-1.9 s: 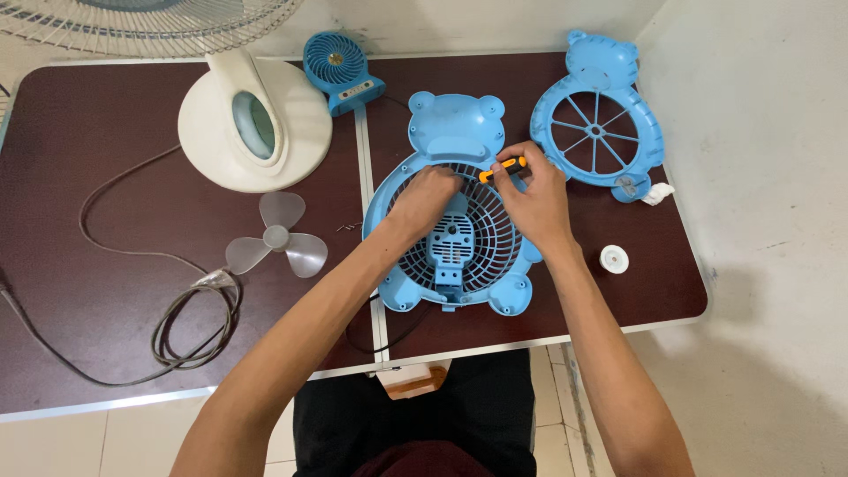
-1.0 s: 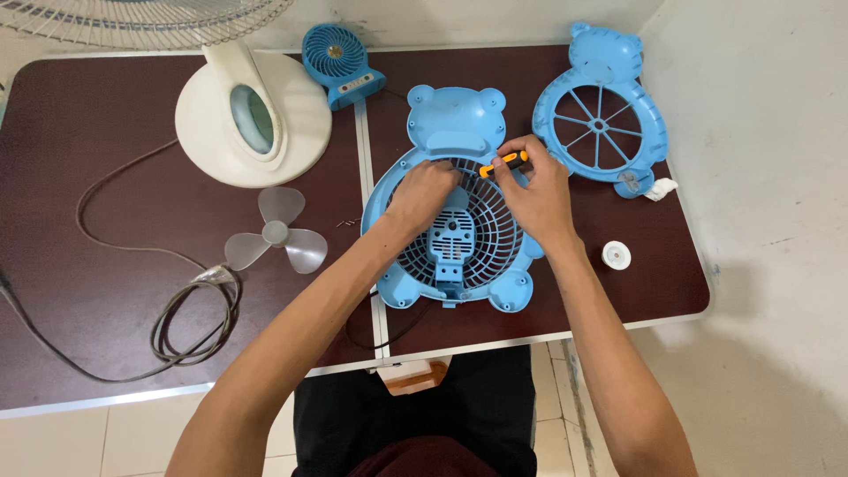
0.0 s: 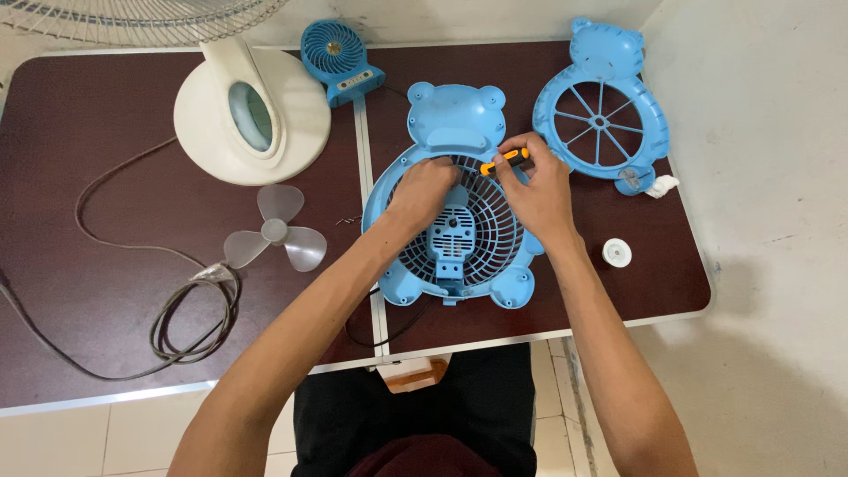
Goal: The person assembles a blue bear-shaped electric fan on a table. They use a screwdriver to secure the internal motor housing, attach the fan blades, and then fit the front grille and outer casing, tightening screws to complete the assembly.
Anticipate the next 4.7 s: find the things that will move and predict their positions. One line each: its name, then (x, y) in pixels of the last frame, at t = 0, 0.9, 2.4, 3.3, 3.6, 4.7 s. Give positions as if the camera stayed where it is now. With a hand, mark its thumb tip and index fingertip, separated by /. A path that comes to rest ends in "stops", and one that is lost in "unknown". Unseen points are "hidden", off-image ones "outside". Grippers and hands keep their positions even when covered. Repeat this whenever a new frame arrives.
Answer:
orange and black screwdriver: (504, 160) (502, 161) (500, 161) (499, 161) (499, 161) (467, 160)
left hand: (439, 185)/(452, 184) (442, 185)/(450, 182) (445, 191)/(446, 185) (444, 187)/(444, 185) (435, 187)/(445, 184) (418, 220)/(434, 206)
right hand: (495, 157)/(501, 151) (494, 157)/(499, 152) (490, 156)/(496, 152) (490, 158)/(495, 153) (490, 159)/(495, 154) (459, 157)/(466, 146)

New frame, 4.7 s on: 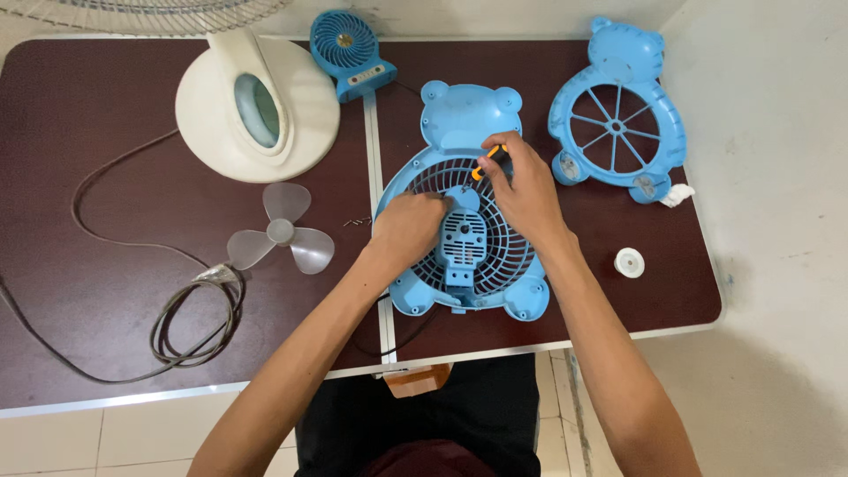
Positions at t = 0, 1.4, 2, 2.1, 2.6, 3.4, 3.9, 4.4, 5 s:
orange and black screwdriver: (486, 162) (472, 165) (475, 163) (469, 168) (467, 165) (468, 167) (472, 159) stops
left hand: (430, 220)/(447, 207) (479, 265)/(441, 203) (482, 262)/(440, 189) (478, 262)/(433, 205) stops
right hand: (478, 159)/(486, 147) (471, 161)/(468, 149) (459, 170)/(470, 129) (455, 169)/(461, 140) (448, 168)/(466, 145) (453, 165)/(463, 146) (455, 155)/(478, 144) (456, 157)/(477, 152) (455, 159)/(462, 137)

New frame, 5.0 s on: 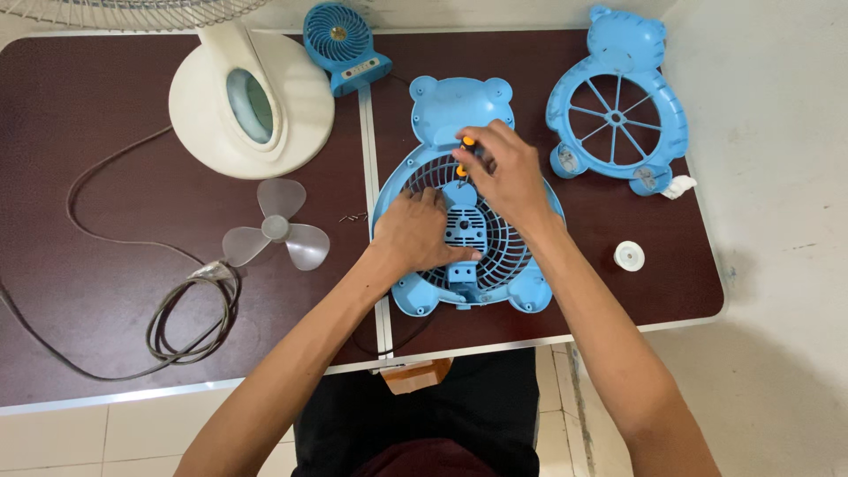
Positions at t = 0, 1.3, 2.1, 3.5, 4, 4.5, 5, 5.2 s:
right hand: (453, 157)/(460, 135) (468, 152)/(454, 124) (470, 147)/(455, 128) (469, 155)/(451, 125) (444, 162)/(472, 149) (448, 159)/(455, 141) (452, 157)/(460, 142) (459, 151)/(449, 127)

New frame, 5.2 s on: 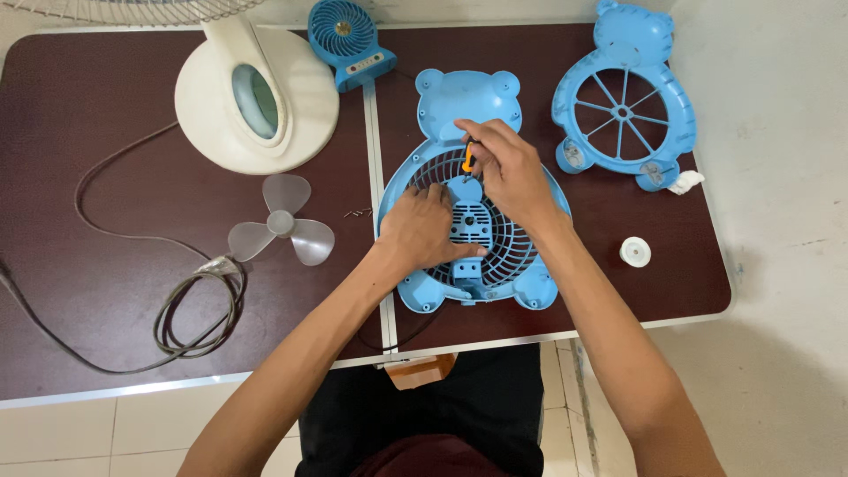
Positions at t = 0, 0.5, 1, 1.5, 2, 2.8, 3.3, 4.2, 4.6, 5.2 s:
right hand: (466, 148)/(457, 124) (454, 162)/(470, 128) (456, 154)/(471, 139) (462, 150)/(470, 136) (457, 152)/(486, 149) (451, 161)/(459, 136) (457, 161)/(455, 115) (466, 153)/(455, 111) (457, 154)/(453, 130) (456, 155)/(460, 133)

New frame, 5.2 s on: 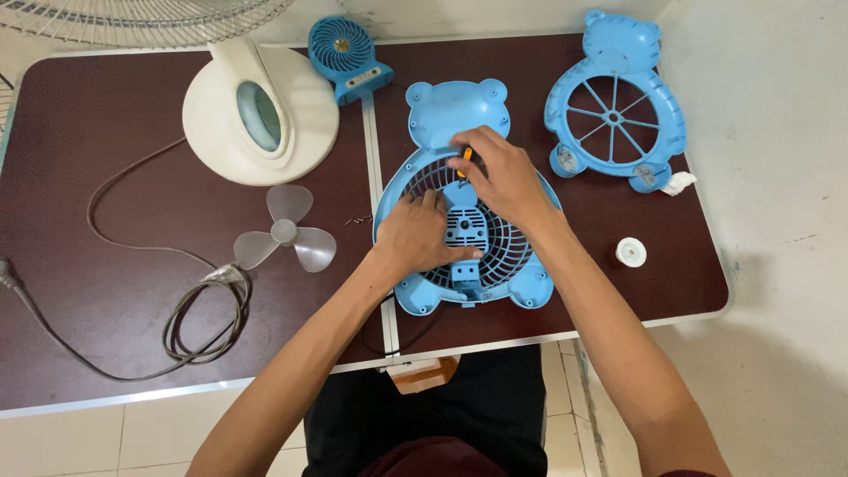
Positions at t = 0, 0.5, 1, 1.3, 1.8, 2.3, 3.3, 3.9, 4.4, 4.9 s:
orange and black screwdriver: (465, 162) (463, 160) (463, 158) (466, 158) (463, 160) (460, 160) (462, 165) (480, 173) (472, 156) (467, 160)
right hand: (448, 162)/(452, 141) (472, 152)/(454, 138) (447, 161)/(457, 143) (447, 160)/(461, 141) (457, 159)/(451, 144) (448, 162)/(453, 146) (466, 155)/(456, 146) (459, 163)/(473, 163) (461, 159)/(465, 139) (450, 163)/(471, 149)

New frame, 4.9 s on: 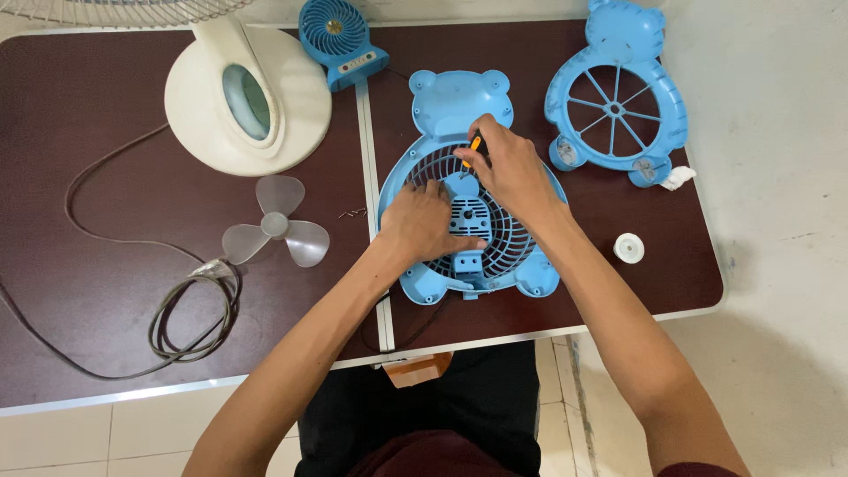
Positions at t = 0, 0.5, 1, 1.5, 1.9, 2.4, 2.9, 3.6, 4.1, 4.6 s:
orange and black screwdriver: (472, 150) (474, 148) (470, 148) (470, 150) (466, 151) (471, 148) (597, 154) (577, 178) (566, 168) (502, 201)
blue bear-shaped fan housing with motor mount: (469, 197) (469, 196) (469, 198) (470, 197) (470, 196) (470, 193) (478, 207) (472, 171) (466, 161) (458, 170)
left hand: (484, 250)/(435, 195) (486, 249)/(435, 195) (486, 252)/(434, 199) (485, 253)/(435, 199) (486, 251)/(434, 202) (484, 248)/(435, 196) (443, 187)/(447, 158) (383, 165)/(386, 153) (387, 152)/(386, 140) (280, 211)/(281, 191)
right hand: (454, 153)/(476, 139) (467, 151)/(475, 138) (451, 152)/(472, 134) (466, 148)/(459, 132) (470, 152)/(459, 139) (464, 145)/(462, 130) (582, 150)/(579, 131) (560, 172)/(559, 164) (549, 154)/(552, 140) (475, 195)/(467, 168)

